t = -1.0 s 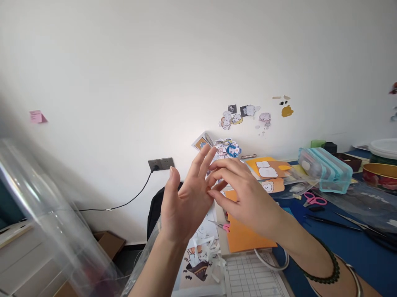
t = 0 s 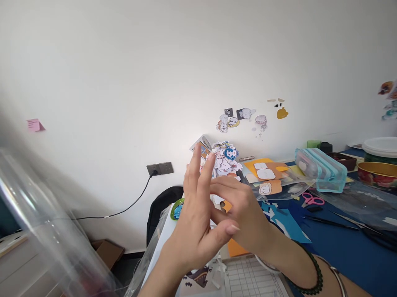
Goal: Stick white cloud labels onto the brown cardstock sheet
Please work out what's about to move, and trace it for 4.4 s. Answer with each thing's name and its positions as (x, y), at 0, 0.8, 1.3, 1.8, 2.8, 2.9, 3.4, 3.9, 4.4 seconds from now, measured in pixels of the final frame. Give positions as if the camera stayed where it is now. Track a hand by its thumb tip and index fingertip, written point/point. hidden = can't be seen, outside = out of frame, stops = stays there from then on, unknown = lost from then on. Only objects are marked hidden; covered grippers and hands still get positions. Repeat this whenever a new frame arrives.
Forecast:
left hand: (239, 215)/(218, 154) (187, 170)/(209, 156) (178, 162)/(200, 155) (189, 167)/(219, 171) (207, 180)/(207, 155) (206, 181)/(205, 153) (204, 180)/(212, 156) (210, 184)/(212, 154) (189, 163)/(228, 166)
right hand: (207, 198)/(198, 201) (209, 195)/(201, 201) (219, 178)/(214, 182) (209, 195)/(198, 191) (203, 186)/(197, 187) (204, 188)/(200, 188) (204, 193)/(207, 194) (206, 194)/(212, 198) (215, 198)/(223, 200)

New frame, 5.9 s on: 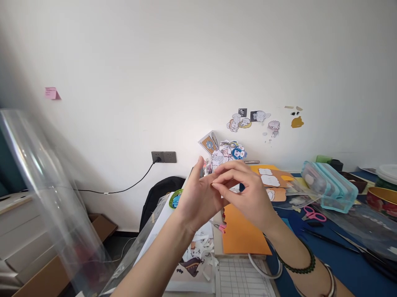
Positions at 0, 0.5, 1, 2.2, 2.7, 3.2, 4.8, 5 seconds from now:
left hand: (206, 157)/(238, 166) (212, 160)/(247, 169) (226, 167)/(263, 182) (196, 156)/(221, 155) (172, 165)/(207, 139) (195, 184)/(224, 146) (278, 291)/(270, 185) (275, 277)/(275, 190)
right hand: (217, 184)/(216, 189) (220, 189)/(224, 192) (229, 190)/(227, 190) (227, 176)/(228, 181) (219, 175)/(222, 183) (217, 175)/(223, 189) (232, 187)/(231, 194) unknown

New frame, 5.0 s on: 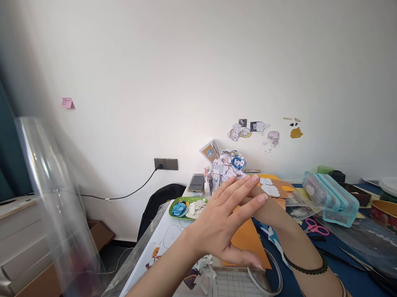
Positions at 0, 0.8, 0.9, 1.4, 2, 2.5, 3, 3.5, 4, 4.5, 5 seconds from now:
small orange-brown oval cutout: hidden hidden hidden hidden (218, 188) hidden hidden hidden (226, 196) hidden hidden
left hand: (268, 284)/(266, 198) (181, 163)/(218, 153) (182, 166)/(219, 152) (215, 211)/(228, 159) (173, 163)/(212, 151) (178, 162)/(216, 153) (187, 161)/(230, 163) (210, 170)/(263, 199) (213, 170)/(261, 199) (210, 168)/(249, 199) (210, 168)/(253, 196)

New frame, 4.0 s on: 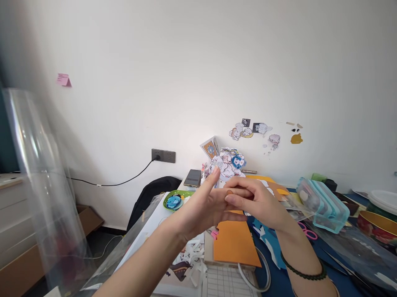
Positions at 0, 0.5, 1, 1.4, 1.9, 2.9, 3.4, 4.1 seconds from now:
small orange-brown oval cutout: (229, 193) hidden hidden hidden (234, 185) (235, 180) (235, 178) (247, 176)
left hand: (218, 165)/(264, 199) (215, 163)/(254, 198) (216, 162)/(257, 195) (228, 173)/(256, 183) (214, 162)/(255, 187) (228, 170)/(248, 192) (222, 167)/(249, 183) (227, 211)/(222, 213)
right hand: (225, 195)/(225, 200) (231, 190)/(227, 191) (239, 186)/(240, 190) (232, 177)/(234, 195) (232, 190)/(230, 193) (238, 182)/(234, 188) (234, 186)/(231, 176) (251, 175)/(251, 176)

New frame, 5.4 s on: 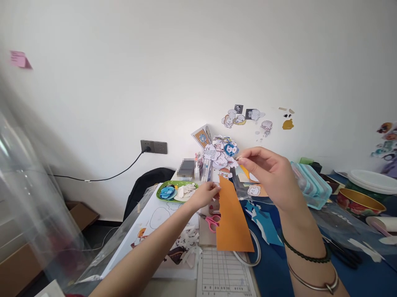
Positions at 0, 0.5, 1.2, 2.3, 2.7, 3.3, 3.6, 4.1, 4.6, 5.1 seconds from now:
orange-brown cardstock sheet: (233, 216) (235, 172) (223, 156) (191, 138) (191, 137) (183, 142) (181, 147) (179, 145) (179, 145) (179, 150)
small orange-brown oval cutout: (238, 158) (268, 152) (251, 154) (226, 173) (226, 174) (227, 171) (227, 170) (226, 170) (227, 171) (226, 174)
left hand: (223, 189)/(221, 191) (218, 163)/(214, 169) (229, 173)/(232, 181) (210, 154)/(204, 167) (211, 156)/(208, 164) (229, 170)/(226, 168) (226, 172)/(223, 181) (226, 170)/(225, 173) (227, 172)/(224, 178) (224, 171)/(226, 171)
right hand: (241, 158)/(241, 162) (266, 151)/(266, 154) (255, 153)/(255, 159) (227, 173)/(234, 173) (228, 176)/(233, 173) (231, 176)/(234, 171) (233, 176)/(234, 174) (231, 175)/(234, 176) (233, 176)/(233, 175) (237, 168)/(238, 170)

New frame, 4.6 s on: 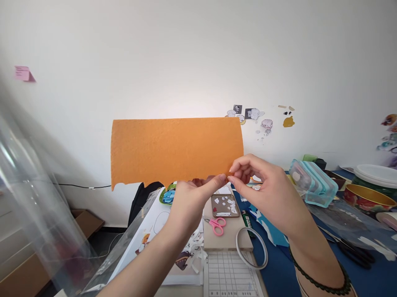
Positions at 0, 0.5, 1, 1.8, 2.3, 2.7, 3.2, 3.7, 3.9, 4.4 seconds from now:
orange-brown cardstock sheet: (177, 150) (178, 155) (187, 153) (183, 156) (183, 155) (176, 156) (190, 142) (201, 134) stops
left hand: (227, 175)/(225, 180) (225, 173)/(227, 174) (225, 170)/(227, 172) (232, 178)/(231, 195) (233, 177)/(232, 195) (233, 177)/(231, 196) (237, 184)/(234, 192) (234, 176)/(230, 188) (234, 177)/(228, 188) (238, 180)/(229, 185)
right hand: (234, 178)/(234, 178) (238, 171)/(239, 173) (235, 171)/(243, 182) (236, 173)/(246, 186) (235, 173)/(244, 185) (234, 171)/(242, 183) (235, 162)/(233, 164) (238, 160)/(234, 156) stops

